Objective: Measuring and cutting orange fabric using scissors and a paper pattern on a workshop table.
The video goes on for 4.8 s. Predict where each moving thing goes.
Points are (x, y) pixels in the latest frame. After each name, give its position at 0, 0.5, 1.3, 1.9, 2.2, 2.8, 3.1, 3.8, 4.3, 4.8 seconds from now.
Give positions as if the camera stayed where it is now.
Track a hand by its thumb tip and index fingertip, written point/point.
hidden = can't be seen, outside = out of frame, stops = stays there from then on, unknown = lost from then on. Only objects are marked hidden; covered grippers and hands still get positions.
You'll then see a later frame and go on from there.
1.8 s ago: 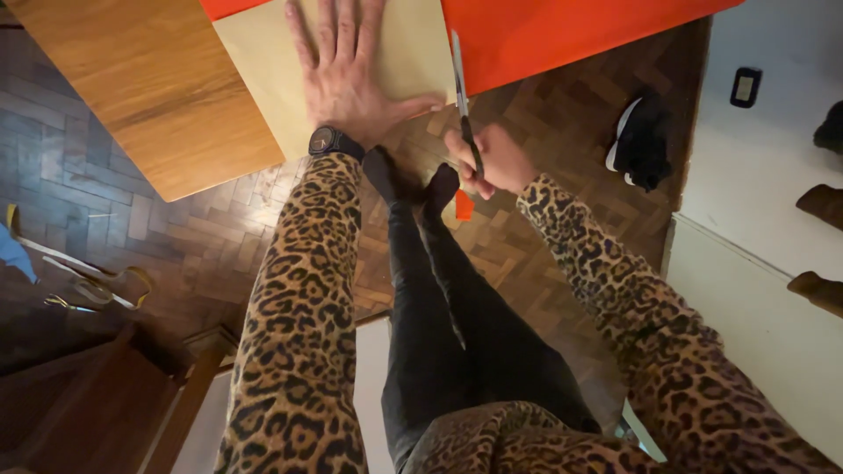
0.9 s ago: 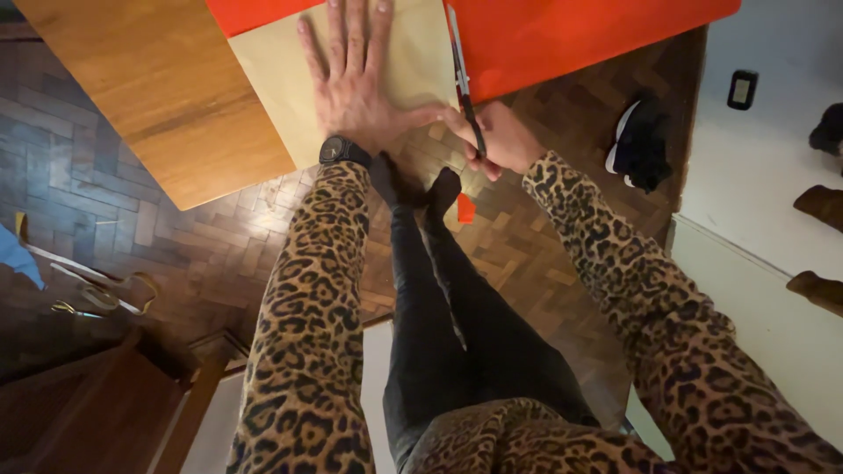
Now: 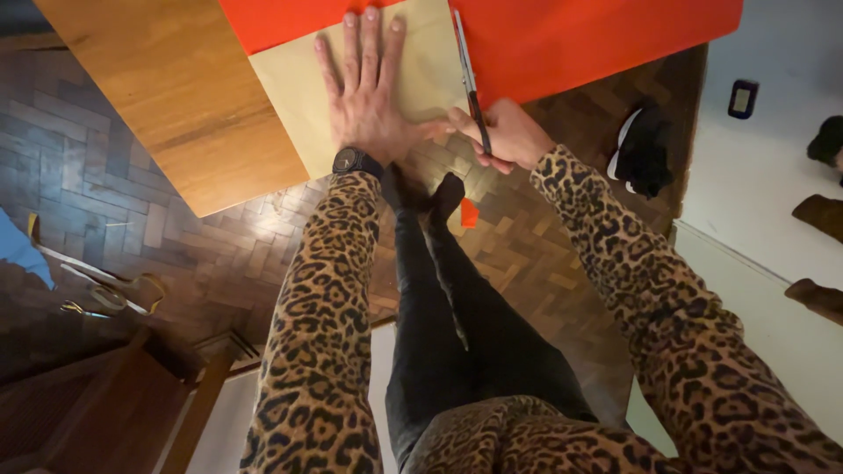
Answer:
black-handled scissors: (470, 84) (468, 66) (485, 83) outside outside outside outside outside outside outside
left hand: (447, 131)/(390, 16) (450, 133)/(391, 17) (458, 126)/(406, 26) (460, 122)/(424, 40) (457, 115)/(422, 29) (457, 110)/(424, 22) (459, 112)/(425, 22) (458, 106)/(428, 14) (461, 104)/(432, 11) (464, 100)/(430, 9)
right hand: (451, 113)/(484, 154) (452, 98)/(482, 139) (485, 114)/(517, 157) (583, 7)/outside outside outside outside outside outside outside

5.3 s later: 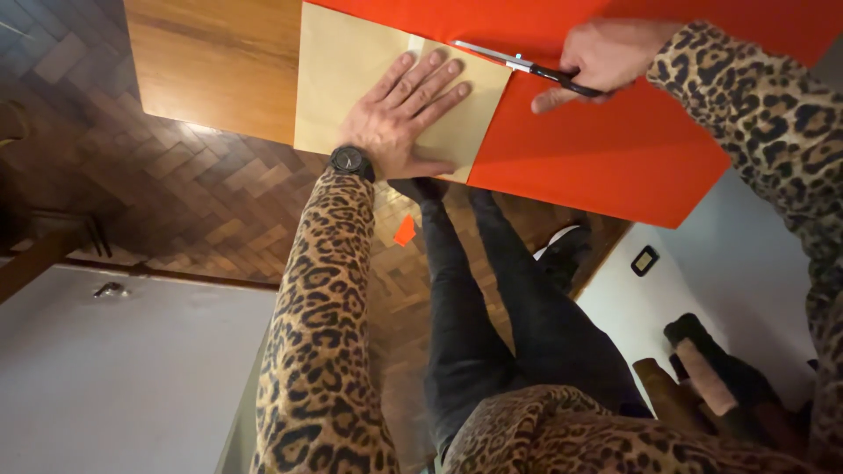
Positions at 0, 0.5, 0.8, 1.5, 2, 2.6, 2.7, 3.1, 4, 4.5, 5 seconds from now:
black-handled scissors: (529, 67) (515, 64) (500, 60) (474, 55) (461, 54) (448, 48) (444, 51) (441, 53) (398, 42) (452, 30) (525, 14)
left hand: (450, 165)/(467, 81) (451, 167)/(467, 81) (450, 168)/(466, 79) (453, 169)/(469, 80) (456, 173)/(470, 83) (461, 184)/(479, 94) (462, 186)/(483, 96) (465, 189)/(487, 99) (462, 187)/(480, 101) (466, 185)/(484, 96) (463, 186)/(485, 92)
right hand: (542, 113)/(606, 97) (530, 111)/(591, 95) (520, 108)/(581, 91) (497, 106)/(565, 87) (486, 100)/(554, 84) (488, 86)/(535, 80) (482, 89)/(537, 78) (490, 81)/(531, 82) (451, 71)/(490, 71) unknown

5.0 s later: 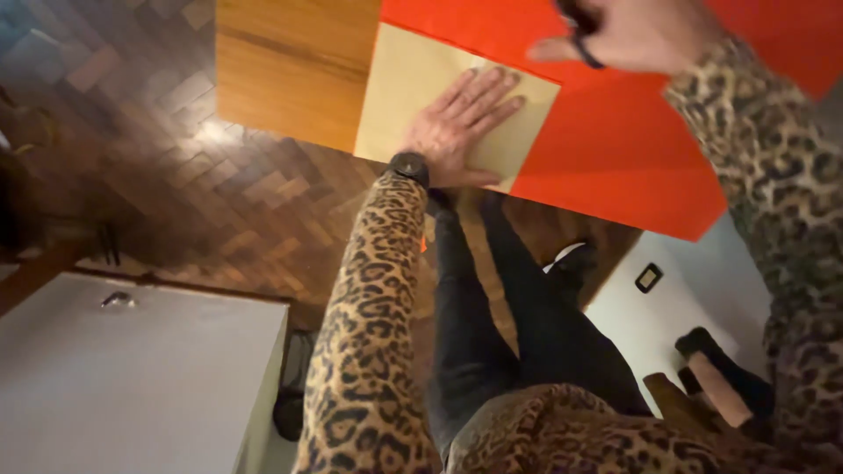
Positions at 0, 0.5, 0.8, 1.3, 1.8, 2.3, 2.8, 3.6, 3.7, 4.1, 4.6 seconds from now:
black-handled scissors: (574, 21) (716, 63) (700, 77) (703, 66) (703, 66) (703, 66) (703, 66) (703, 66) (703, 66) hidden hidden
taped rectangular paper pattern: (454, 108) (454, 108) (454, 108) (454, 108) (454, 108) (443, 106) (549, 197) (680, 101) (678, 101) (663, 68) (663, 68)
small orange fabric rectangle: hidden hidden hidden hidden hidden hidden (429, 135) (436, 83) (435, 87) (424, 98) (311, 197)
left hand: (496, 179)/(522, 93) (491, 190)/(519, 87) (547, 296)/(544, 217) (371, 346)/(322, 346) (398, 145)/(361, 125) (381, 140)/(343, 125) (559, 270)/(553, 256) (414, 126)/(409, 141) (413, 130)/(408, 142) (396, 141)/(395, 155) (272, 246)/(277, 225)
right hand: (566, 57)/(631, 34) (674, 108)/(731, 113) (683, 94)/(692, 102) (635, 211)/(641, 202) (634, 240)/(643, 231) (588, 360)/(593, 349) (540, 310)/(584, 258) (664, 141)/(652, 128) (662, 142)/(635, 130) (570, 149)/(564, 152) (417, 173)/(395, 166)

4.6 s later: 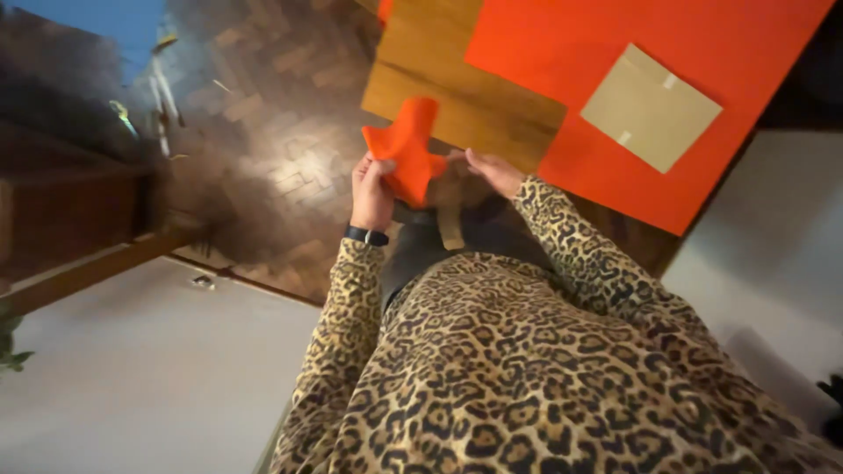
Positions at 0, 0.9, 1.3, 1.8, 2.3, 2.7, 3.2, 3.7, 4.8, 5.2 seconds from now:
small orange fabric rectangle: (408, 151) (249, 64) outside outside outside outside outside outside outside outside
left hand: (388, 164)/(394, 151) (165, 40)/(161, 46) outside outside outside outside outside outside outside outside
right hand: (472, 153)/(455, 156) (280, 52)/(273, 43) outside outside outside outside outside outside outside outside

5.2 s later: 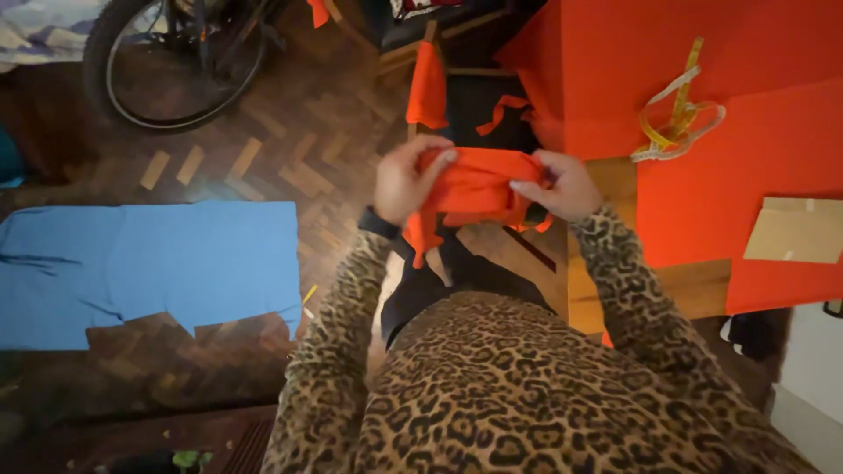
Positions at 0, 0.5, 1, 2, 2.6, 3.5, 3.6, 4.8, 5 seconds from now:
wide orange fabric piece: (479, 184) (560, 219) (522, 219) (384, 289) (284, 214) (63, 57) (6, 26) outside outside
long orange fabric piece: (427, 87) (420, 92) (375, 81) (325, 216) (319, 151) (152, 51) (124, 78) outside outside
bunch of orange fabric cutouts: (317, 12) (317, 12) (317, 12) (317, 12) outside outside outside (434, 386) (521, 413)
left hand: (457, 162)/(451, 147) (400, 98)/(403, 120) (389, 131)/(384, 105) (256, 148)/(254, 119) outside outside outside (420, 386)/(472, 404) (488, 424)/(543, 435)
right hand: (516, 189)/(518, 176) (560, 223)/(562, 212) (537, 227)/(576, 206) (381, 286)/(388, 273) (311, 205)/(328, 208) outside/(46, 137) outside outside outside

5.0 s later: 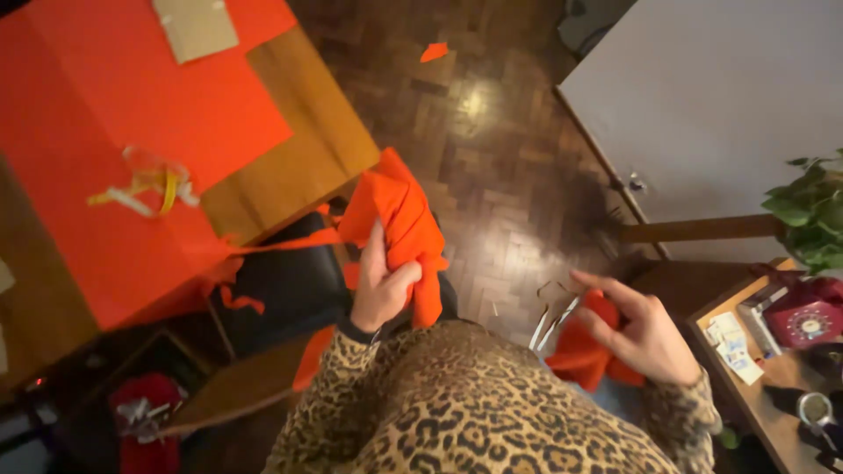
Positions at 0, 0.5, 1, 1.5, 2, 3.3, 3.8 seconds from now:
wide orange fabric piece: (584, 353) (547, 106) outside outside outside outside outside
long orange fabric piece: (593, 323) (458, 43) outside outside outside outside outside
bunch of orange fabric cutouts: (398, 230) outside outside outside outside outside outside
left hand: (414, 264)/(403, 206) (529, 47)/outside outside outside outside outside outside
right hand: (585, 316)/(579, 276) (564, 67)/(531, 58) outside outside outside outside outside

